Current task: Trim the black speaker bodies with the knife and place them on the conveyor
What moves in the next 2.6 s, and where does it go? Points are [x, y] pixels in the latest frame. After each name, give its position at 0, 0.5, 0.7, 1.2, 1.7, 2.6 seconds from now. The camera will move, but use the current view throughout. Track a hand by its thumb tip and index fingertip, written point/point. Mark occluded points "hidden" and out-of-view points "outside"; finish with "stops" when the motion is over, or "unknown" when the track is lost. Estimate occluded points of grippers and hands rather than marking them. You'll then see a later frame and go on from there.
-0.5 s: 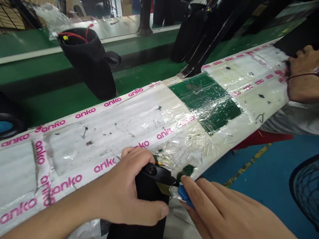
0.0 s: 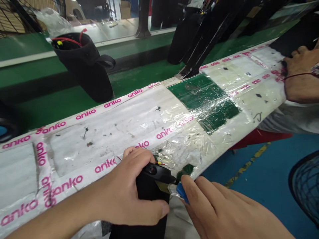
blue utility knife: hidden [180, 187] [182, 181] [183, 190] [181, 189] [181, 188]
black speaker body: [146, 202] [150, 198] [151, 207] [151, 208] [152, 205] [151, 203]
left hand: [161, 206]/[151, 178] [165, 200]/[154, 182] [169, 198]/[155, 184] stops

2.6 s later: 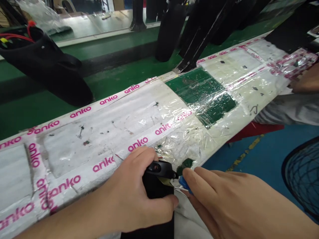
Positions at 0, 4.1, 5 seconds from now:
blue utility knife: [181, 183] [193, 184] [187, 185]
black speaker body: [46, 68] [152, 204] [146, 208]
left hand: [168, 194]/[155, 180] [150, 207]/[143, 149] [163, 220]/[172, 155]
right hand: [204, 191]/[189, 196] [179, 202]/[171, 177] [196, 184]/[181, 175]

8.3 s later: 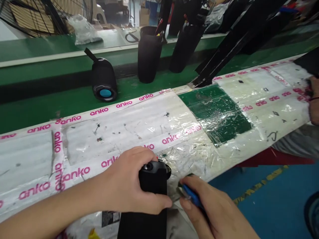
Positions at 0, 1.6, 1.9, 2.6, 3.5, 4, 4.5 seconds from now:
blue utility knife: [187, 193] hidden [210, 208] [203, 196] [184, 189] [184, 187] [183, 186]
black speaker body: [146, 202] [151, 205] [150, 205] [169, 212] [158, 195] [159, 192] [159, 190]
left hand: [168, 200]/[154, 176] [170, 193]/[156, 183] [170, 189]/[155, 180] [176, 230]/[161, 178] [163, 202]/[154, 176] [162, 199]/[154, 174] [167, 204]/[159, 176]

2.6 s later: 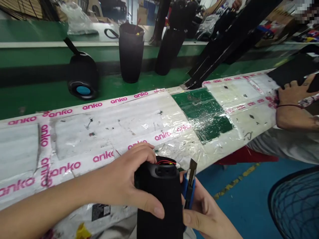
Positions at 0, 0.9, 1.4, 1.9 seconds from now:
blue utility knife: [189, 186] [174, 181] [173, 179] [173, 178]
black speaker body: [159, 201] [150, 186] [150, 183] [150, 182]
left hand: [165, 216]/[153, 171] [154, 192]/[147, 169] [153, 190]/[146, 167] [158, 193]/[152, 169]
right hand: [184, 210]/[175, 184] [175, 187]/[170, 170] unknown

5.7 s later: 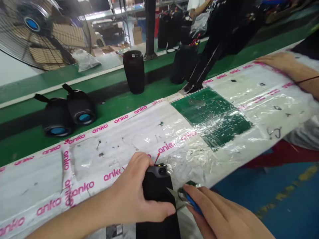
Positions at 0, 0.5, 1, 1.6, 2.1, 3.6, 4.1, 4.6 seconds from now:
blue utility knife: hidden hidden hidden [189, 183] [179, 185] hidden [206, 196] hidden
black speaker body: [157, 202] [156, 197] [155, 197] [151, 203] [152, 202] [158, 207] [172, 205] [141, 217]
left hand: [168, 204]/[153, 174] [162, 199]/[151, 174] [161, 206]/[153, 176] [157, 206]/[151, 175] [161, 206]/[154, 176] [167, 213]/[153, 169] [171, 213]/[160, 172] [156, 217]/[147, 190]

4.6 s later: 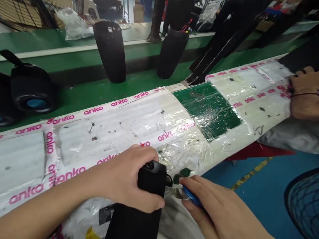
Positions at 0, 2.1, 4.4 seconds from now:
black speaker body: [140, 202] [146, 190] hidden
left hand: [158, 202]/[149, 176] [163, 201]/[149, 174] [46, 51]/[31, 36]

